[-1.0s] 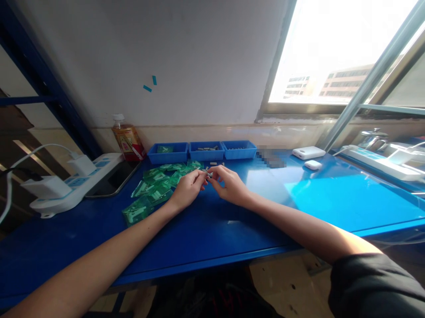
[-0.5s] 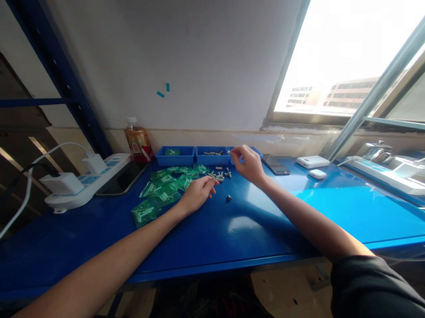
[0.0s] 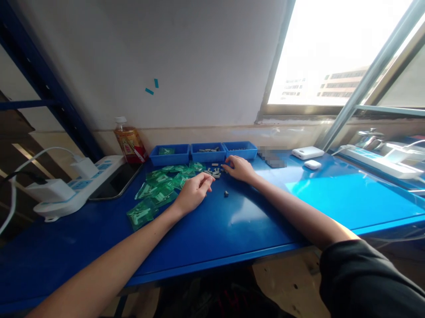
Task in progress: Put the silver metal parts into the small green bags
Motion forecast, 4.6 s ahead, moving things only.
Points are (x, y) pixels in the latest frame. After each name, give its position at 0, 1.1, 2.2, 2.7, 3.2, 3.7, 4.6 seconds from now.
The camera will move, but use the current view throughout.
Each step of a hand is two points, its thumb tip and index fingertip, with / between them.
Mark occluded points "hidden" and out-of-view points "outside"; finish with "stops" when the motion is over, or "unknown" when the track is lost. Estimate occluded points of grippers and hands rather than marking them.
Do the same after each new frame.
small silver metal part: (226, 193) (226, 193) (226, 193) (226, 193) (226, 193) (222, 191) (215, 180)
left hand: (212, 179)/(215, 182) (214, 184)/(214, 181) (212, 184)/(212, 181) (211, 181)/(212, 186) (212, 187)/(214, 180) (210, 189)/(213, 186) (215, 182)/(214, 184)
right hand: (225, 167)/(227, 165) (215, 183)/(216, 178) (214, 183)/(213, 182) (214, 185)/(212, 183) (242, 152)/(246, 144) (226, 195)/(221, 194) (219, 183)/(217, 181)

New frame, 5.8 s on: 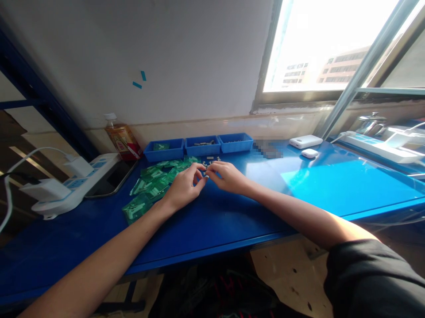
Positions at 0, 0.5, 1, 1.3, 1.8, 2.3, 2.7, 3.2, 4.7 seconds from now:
left hand: (207, 178)/(206, 171) (204, 172)/(204, 183) (198, 171)/(200, 165) (201, 175)/(200, 174) (198, 177)/(199, 175) (205, 176)/(202, 173) (205, 174)/(201, 169) (206, 174)/(205, 174) (205, 172)/(204, 180)
right hand: (207, 173)/(208, 176) (207, 178)/(206, 177) (237, 141)/(241, 132) (222, 165)/(221, 160) (205, 187)/(202, 177) (208, 177)/(206, 175) stops

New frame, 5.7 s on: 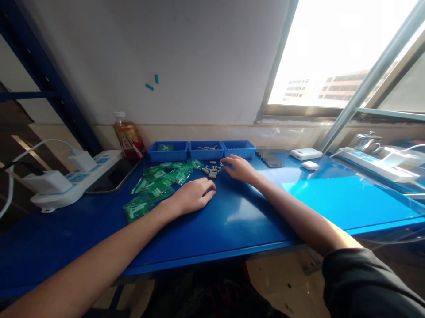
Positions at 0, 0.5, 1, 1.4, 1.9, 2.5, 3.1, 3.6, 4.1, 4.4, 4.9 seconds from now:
small silver metal part: hidden hidden hidden (201, 175) (207, 175) (206, 174) (220, 145) hidden hidden hidden hidden
small silver metal part: hidden hidden hidden hidden hidden hidden hidden hidden (202, 178) (203, 177) (212, 174)
left hand: (214, 193)/(215, 193) (213, 200)/(217, 181) (214, 194)/(218, 182) (208, 182)/(208, 176) (209, 177)/(208, 185) (207, 178)/(207, 175) (205, 174)/(208, 175) (204, 175)/(206, 174) (193, 181)/(194, 181) (200, 177)/(200, 174) (212, 175)/(206, 167)
right hand: (225, 168)/(221, 163) (221, 174)/(216, 170) (220, 173)/(221, 172) (203, 178)/(209, 184) (210, 181)/(208, 178) (208, 176)/(209, 179) (224, 150)/(223, 148) (247, 152)/(245, 155) (218, 180)/(217, 182) (212, 183)/(208, 178) (214, 177)/(212, 176)

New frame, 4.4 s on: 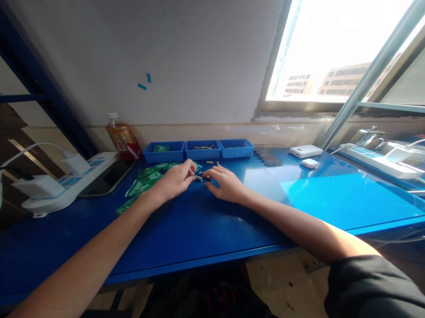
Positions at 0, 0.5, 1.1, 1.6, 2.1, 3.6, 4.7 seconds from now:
small silver metal part: (198, 178) (206, 174) (205, 175) (206, 176) (206, 178) (206, 175) hidden
left hand: (194, 178)/(194, 174) (206, 176)/(200, 168) (205, 177)/(206, 175) (205, 180)/(204, 178) (203, 182)/(202, 181) (206, 174)/(205, 184) (193, 181)/(202, 177)
right hand: (206, 184)/(203, 178) (208, 177)/(207, 176) (211, 176)/(207, 175) (210, 178)/(207, 176) (211, 181)/(205, 180) (207, 179)/(206, 178) (217, 173)/(217, 176)

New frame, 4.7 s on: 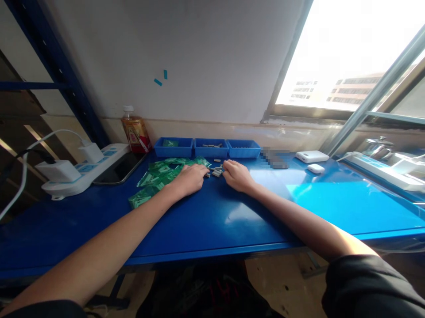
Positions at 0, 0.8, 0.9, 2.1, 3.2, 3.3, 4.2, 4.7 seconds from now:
small silver metal part: hidden hidden (216, 171) (219, 170) (218, 171) (218, 169) (217, 170) (240, 133)
left hand: (202, 176)/(210, 173) (206, 170)/(204, 170) (212, 173)/(210, 174) (219, 172)/(215, 170) (219, 171)/(215, 169) (218, 169)/(215, 169) (217, 170)/(216, 173) (209, 178)/(211, 175)
right hand: (226, 171)/(225, 174) (221, 174)/(218, 169) (217, 177)/(216, 171) (219, 172)/(218, 171) (220, 173)/(217, 170) (218, 173)/(217, 171) (220, 172)/(217, 170) (242, 141)/(243, 138)

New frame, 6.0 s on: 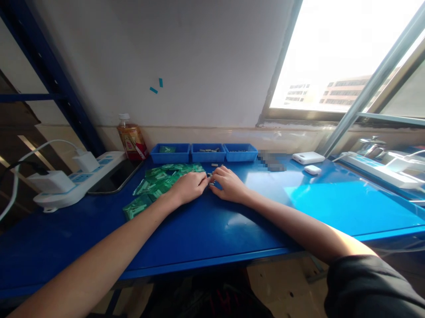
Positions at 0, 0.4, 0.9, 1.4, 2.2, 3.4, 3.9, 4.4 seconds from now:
left hand: (209, 179)/(205, 187) (210, 182)/(205, 188) (209, 183)/(203, 189) (207, 185)/(203, 192) (207, 183)/(206, 184) (206, 175)/(206, 178) (208, 183)/(210, 173) (206, 181)/(206, 180)
right hand: (211, 187)/(212, 184) (210, 188)/(211, 186) (209, 188)/(210, 188) (210, 189)/(209, 188) (210, 185)/(211, 186) (212, 180)/(210, 176) (221, 151)/(223, 146) (213, 182)/(212, 176)

